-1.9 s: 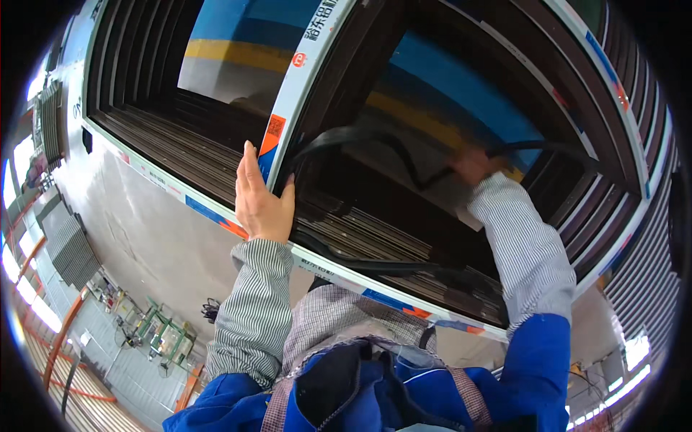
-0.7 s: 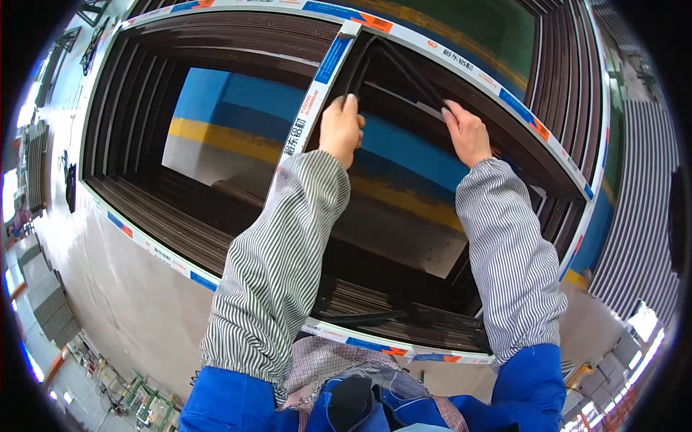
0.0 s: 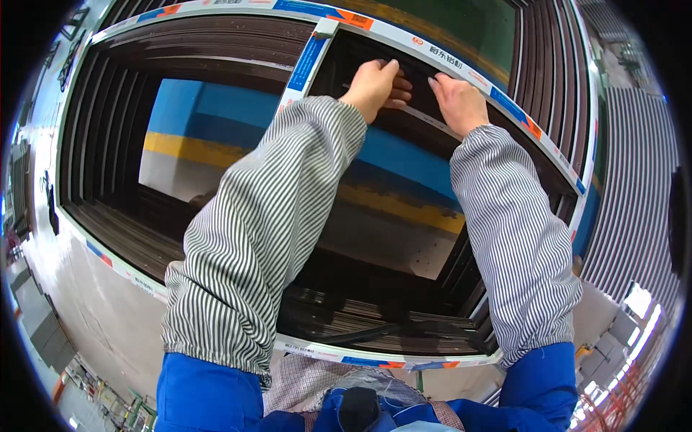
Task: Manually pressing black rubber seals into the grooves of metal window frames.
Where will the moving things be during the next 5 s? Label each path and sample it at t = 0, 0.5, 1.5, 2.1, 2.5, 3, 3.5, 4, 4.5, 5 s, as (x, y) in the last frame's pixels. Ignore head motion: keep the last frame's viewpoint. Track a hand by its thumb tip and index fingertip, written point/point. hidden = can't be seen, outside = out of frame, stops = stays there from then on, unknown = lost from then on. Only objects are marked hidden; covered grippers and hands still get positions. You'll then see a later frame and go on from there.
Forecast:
black rubber seal loop: (413, 69) (416, 75) (379, 57) (350, 46) (348, 45) (348, 42) (329, 108) (302, 114) (303, 123) (308, 121)
left hand: (395, 62)/(401, 74) (399, 54)/(406, 65) (372, 68)/(381, 74) (373, 68)/(374, 71) (351, 57)/(323, 25) (334, 38)/(314, 33) (319, 118)/(285, 67) (299, 115)/(277, 78) (301, 127)/(279, 72) (299, 130)/(279, 80)
right hand: (429, 81)/(439, 85) (437, 73)/(452, 41) (394, 56)/(406, 27) (360, 45)/(372, 14) (362, 41)/(370, 15) (347, 37)/(369, 23) (331, 113)/(345, 102) (303, 109)/(317, 94) (305, 106)/(308, 94) (313, 100)/(287, 69)

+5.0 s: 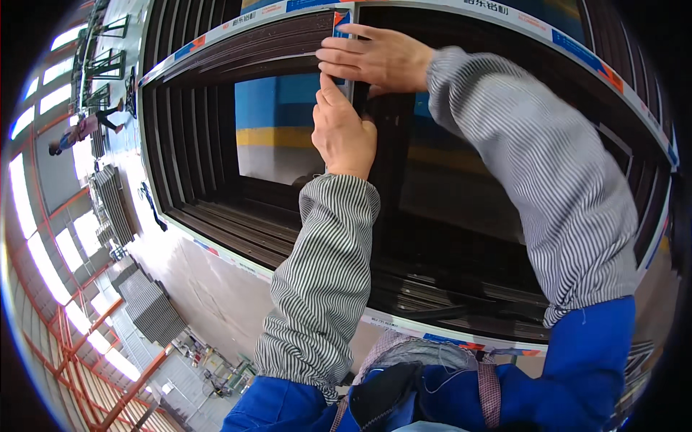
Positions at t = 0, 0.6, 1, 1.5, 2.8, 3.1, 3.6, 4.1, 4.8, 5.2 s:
black rubber seal loop: (364, 106) (368, 69) (365, 53) (376, 51) (361, 179) (357, 182) (351, 194) (359, 191) (350, 231) (347, 228)
left hand: (359, 116)/(319, 76) (362, 73)/(332, 60) (363, 62)/(329, 46) (357, 38)/(326, 22) (349, 154)/(357, 154) (354, 157)/(361, 157) (348, 181)/(352, 169) (355, 197)/(348, 182) (346, 228)/(345, 212) (339, 229)/(344, 218)
right hand: (365, 82)/(323, 62) (339, 36)/(337, 32) (340, 24)/(333, 26) (452, 3)/outside (353, 198)/(358, 195) (355, 199)/(357, 200) (318, 201)/(353, 197) (315, 204)/(348, 193) (317, 241)/(353, 232) (313, 246)/(342, 235)

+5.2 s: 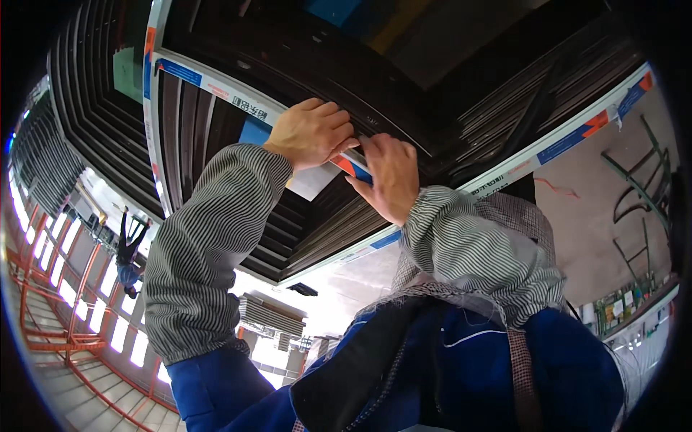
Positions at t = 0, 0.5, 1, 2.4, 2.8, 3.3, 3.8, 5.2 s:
black rubber seal loop: (360, 135) (360, 145) (355, 145) (372, 143) (370, 142) (331, 108) (310, 109) (274, 69)
left hand: (352, 143)/(344, 131) (335, 149)/(351, 142) (326, 148)/(341, 137) (346, 160)/(360, 137) (340, 156)/(349, 133) (313, 136)/(318, 116) (270, 88)/(202, 86) (280, 78)/(249, 100)
right hand: (357, 180)/(361, 144) (363, 184)/(362, 155) (368, 191)/(369, 157) (370, 187)/(378, 149) (368, 184)/(375, 146) (331, 157)/(329, 132) (327, 134)/(329, 101) (261, 62)/(226, 92)

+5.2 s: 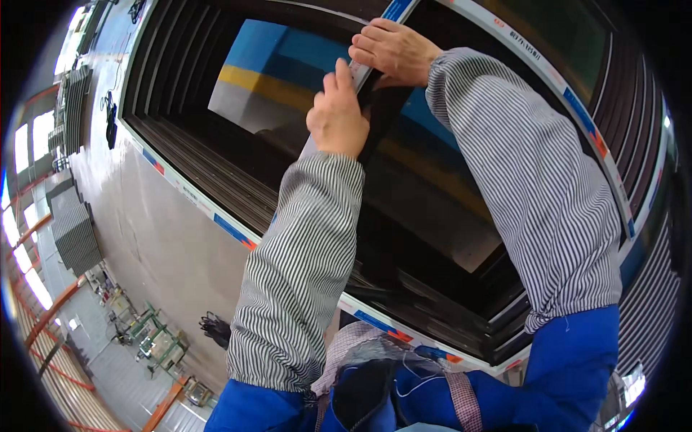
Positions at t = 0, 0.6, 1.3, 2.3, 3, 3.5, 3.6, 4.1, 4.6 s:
black rubber seal loop: (370, 97) (353, 125) (330, 153) (490, 349) (486, 332) (485, 354) (479, 347) (509, 354) (495, 352)
left hand: (360, 102)/(339, 76) (345, 129)/(319, 99) (329, 147)/(302, 112) (475, 341)/(487, 327) (473, 322)/(477, 313) (470, 369)/(478, 357) (459, 376)/(463, 361) (489, 324)/(493, 315) (474, 338)/(475, 329)
right hand: (375, 80)/(349, 51) (362, 110)/(335, 85) (364, 156)/(356, 114) (552, 317)/(551, 310) (549, 320)/(563, 318) (523, 328)/(524, 318) (534, 302)/(537, 296) (539, 369)/(540, 358) (532, 355)/(535, 346)

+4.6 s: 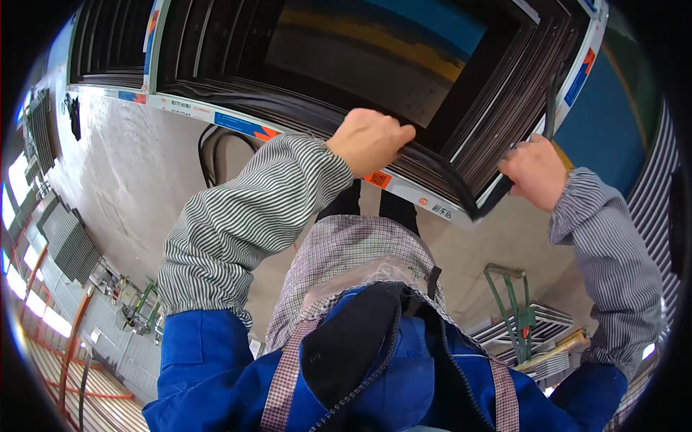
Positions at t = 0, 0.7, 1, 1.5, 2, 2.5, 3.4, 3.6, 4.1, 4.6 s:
black rubber seal loop: (449, 178) (460, 208) (466, 222) (471, 195) (509, 238) (470, 181) (108, 30) outside (505, 149) (454, 142)
left hand: (400, 148)/(398, 135) (398, 172)/(405, 157) (390, 196)/(398, 166) (423, 198)/(433, 173) (448, 225)/(445, 200) (434, 168)/(435, 162) (275, 129)/(266, 95) (267, 149)/(319, 116) (429, 167)/(430, 146) (414, 190)/(419, 186)
right hand: (519, 193)/(518, 177) (515, 172)/(503, 157) (519, 176)/(503, 158) (531, 148)/(520, 120) (551, 244)/(513, 207) (494, 185)/(501, 174) (244, 20)/outside (307, 26)/(328, 14) (539, 84)/(538, 81) (429, 114)/(447, 120)

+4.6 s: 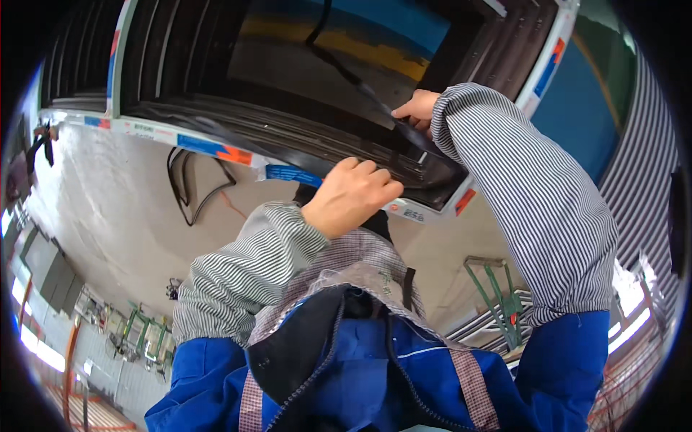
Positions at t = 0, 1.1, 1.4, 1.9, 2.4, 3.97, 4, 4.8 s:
black rubber seal loop: (416, 140) (447, 229) (447, 236) (464, 187) (384, 68) (425, 191) (426, 192) (399, 192)
left hand: (380, 195)/(385, 191) (440, 32)/(439, 45) (417, 126)/(414, 93) (280, 142)/(283, 103) (296, 140)/(313, 117) (370, 159)/(369, 156) (370, 160)/(370, 158) (374, 179)/(373, 176)
right hand: (389, 114)/(408, 118) (504, 153)/(470, 159) (507, 138)/(477, 124) (589, 129)/(582, 121) unknown

